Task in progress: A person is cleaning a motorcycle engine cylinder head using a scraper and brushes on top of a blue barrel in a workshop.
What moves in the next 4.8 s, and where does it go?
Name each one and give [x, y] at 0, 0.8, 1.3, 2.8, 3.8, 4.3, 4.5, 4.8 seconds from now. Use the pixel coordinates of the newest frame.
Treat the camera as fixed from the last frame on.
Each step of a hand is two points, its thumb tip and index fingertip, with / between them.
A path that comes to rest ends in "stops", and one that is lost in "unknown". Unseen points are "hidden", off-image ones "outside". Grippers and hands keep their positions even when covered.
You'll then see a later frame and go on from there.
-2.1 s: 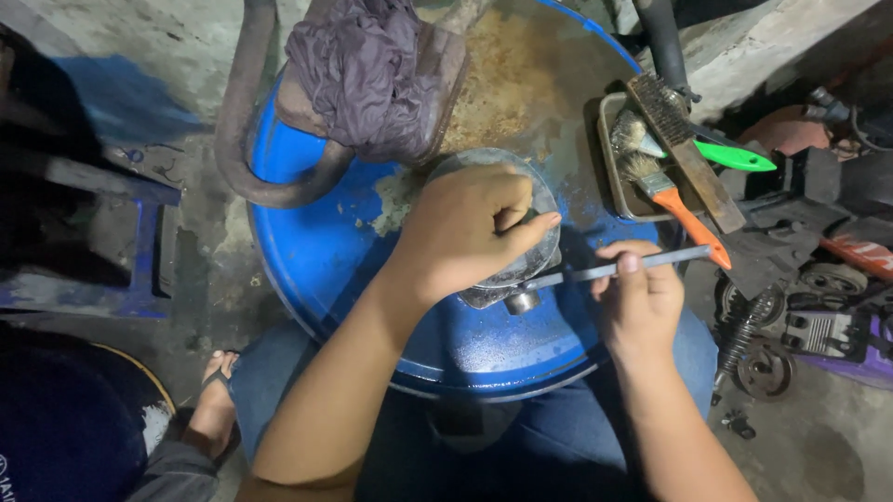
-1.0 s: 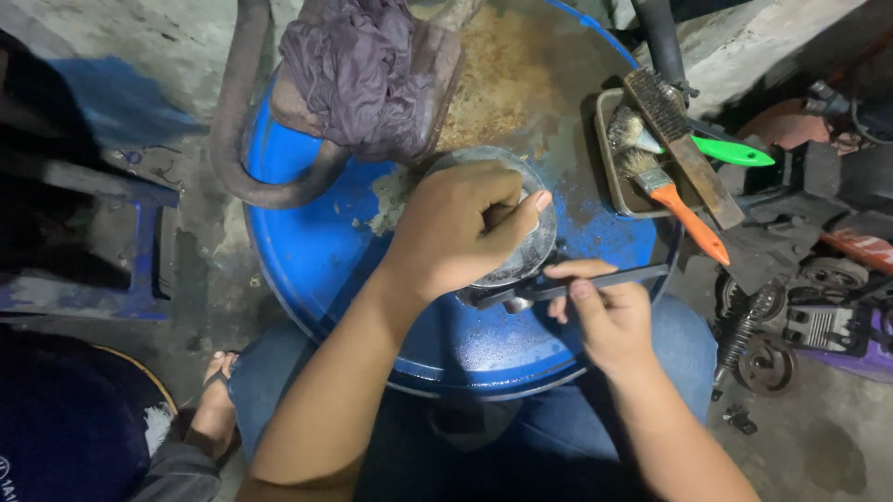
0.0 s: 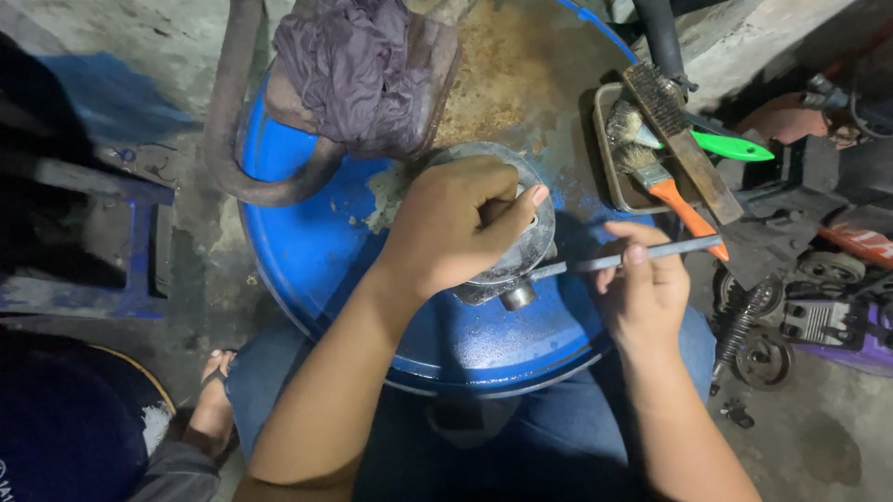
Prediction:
small black wire brush: [614, 259] [594, 265] [604, 254] [579, 277] [612, 258] [600, 266] [576, 281] [600, 271]
right hand: [636, 245]/[611, 228] [615, 251]/[589, 242] [636, 235]/[607, 230] [586, 265]/[564, 273] [641, 242]/[614, 247] [620, 251]/[596, 258] [586, 270]/[569, 273] [614, 261]/[594, 264]

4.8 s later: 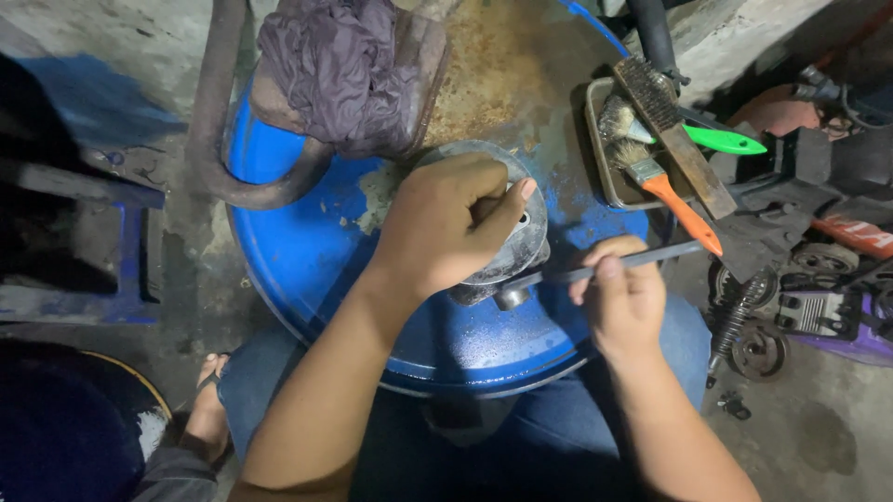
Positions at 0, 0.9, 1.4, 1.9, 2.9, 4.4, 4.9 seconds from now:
small black wire brush: [594, 269] [553, 290] [556, 287] [591, 275] [591, 279] [564, 291] [563, 285]
right hand: [608, 258]/[588, 262] [556, 273]/[535, 272] [564, 271]/[548, 277] [608, 256]/[578, 265] [610, 261]/[585, 266] [564, 277]/[552, 285] [562, 273]/[548, 276]

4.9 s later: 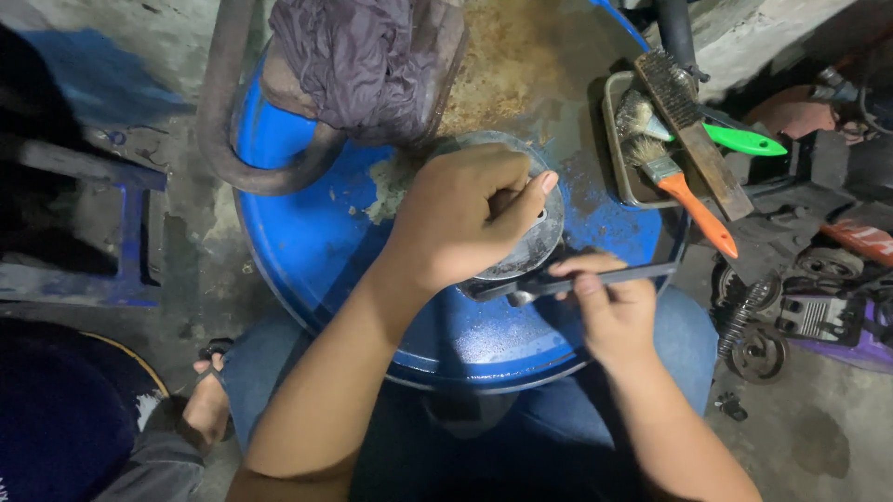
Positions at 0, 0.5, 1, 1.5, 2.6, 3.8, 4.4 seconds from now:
small black wire brush: [573, 283] [650, 256] [575, 342] [539, 339] [582, 312] [590, 313] [591, 315]
right hand: [573, 270]/[559, 273] [691, 250]/[667, 256] [546, 351]/[564, 322] [509, 343]/[536, 322] [557, 295]/[567, 284] [571, 290]/[576, 296] [574, 289]/[575, 298]

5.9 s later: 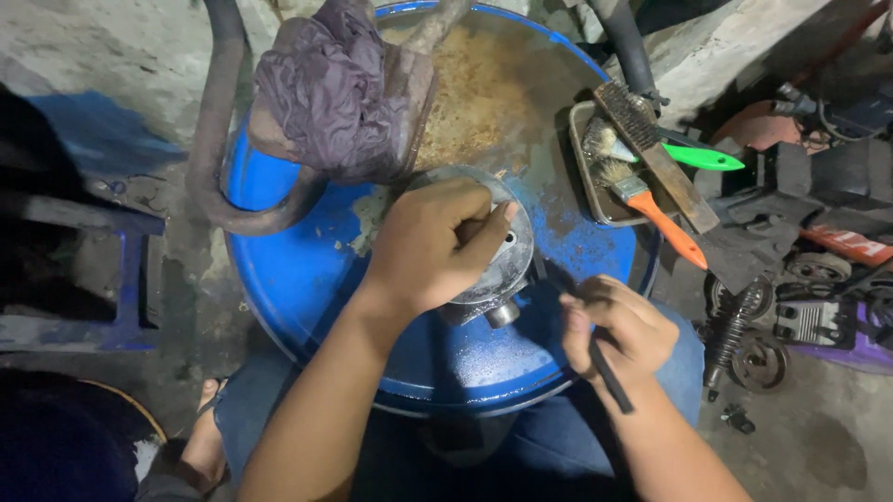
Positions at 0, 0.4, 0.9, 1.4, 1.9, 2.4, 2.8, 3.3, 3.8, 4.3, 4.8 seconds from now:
small black wire brush: [582, 330] [571, 319] [575, 330] [567, 316] [619, 271] [566, 251] [538, 238] [489, 183] [495, 201] stops
orange-handled paintbrush: [652, 209] [652, 209] [652, 209] [652, 209] [652, 209] [652, 209] [652, 209] [652, 209] [649, 208] [658, 197] [686, 183]
left hand: [508, 205]/[462, 247] [502, 203]/[463, 245] [502, 202]/[459, 243] [505, 205]/[462, 246] [516, 210]/[470, 248] [539, 275]/[569, 228] [529, 257]/[563, 220] [481, 208]/[513, 162] [482, 212]/[512, 185] [490, 208]/[513, 190] [480, 210]/[513, 198]
right hand: [568, 305]/[560, 315] [557, 299]/[557, 304] [556, 307]/[560, 308] [543, 296]/[551, 294] [618, 262]/[606, 254] [570, 289]/[580, 274] [545, 301]/[552, 262] [668, 223]/[693, 214] [664, 227]/[668, 219] [691, 216]/[681, 204] [709, 228]/[718, 200]

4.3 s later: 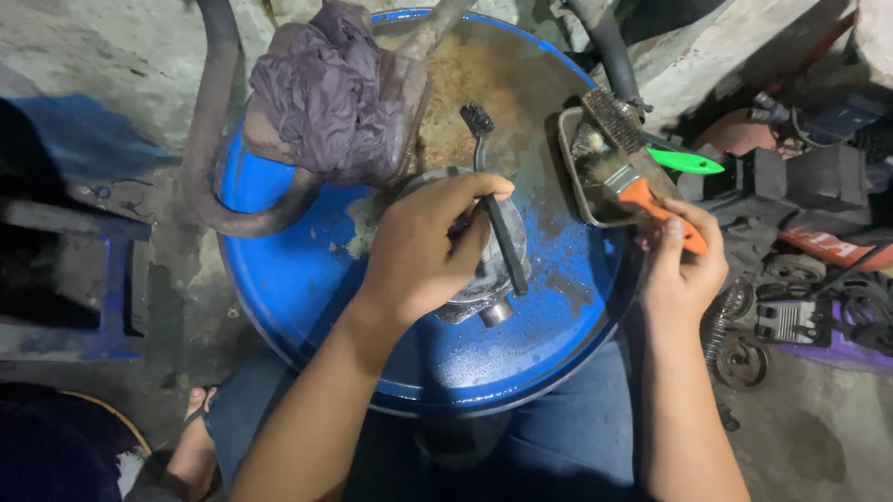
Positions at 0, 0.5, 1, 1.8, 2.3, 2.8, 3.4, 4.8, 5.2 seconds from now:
orange-handled paintbrush: [646, 199] [672, 186] [659, 179] [654, 183] [634, 198] [634, 198] [640, 201] [669, 195] [663, 195]
right hand: [677, 218]/[667, 206] [694, 229]/[702, 202] [668, 234]/[671, 203] [668, 236]/[671, 205] [656, 222]/[651, 204] [659, 219]/[651, 206] [668, 221]/[660, 207] [700, 226]/[698, 213] [702, 226]/[684, 213]

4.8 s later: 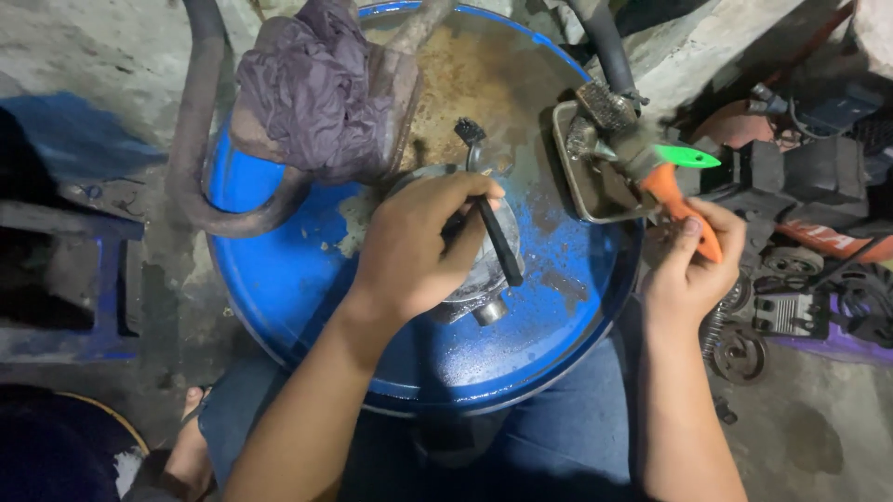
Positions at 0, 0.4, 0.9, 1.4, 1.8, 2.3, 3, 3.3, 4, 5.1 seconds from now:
orange-handled paintbrush: [666, 188] [659, 189] [659, 196] [647, 265] [585, 300] [622, 257] [622, 276] [580, 329] [566, 312] [580, 300]
right hand: [698, 220]/[696, 206] [699, 220]/[681, 206] [709, 218]/[686, 212] [724, 268]/[696, 274] [651, 281]/[629, 290] [688, 251]/[663, 263] [695, 274]/[661, 280] [663, 322]/[603, 324] [633, 308]/[598, 308] [651, 283]/[628, 291]

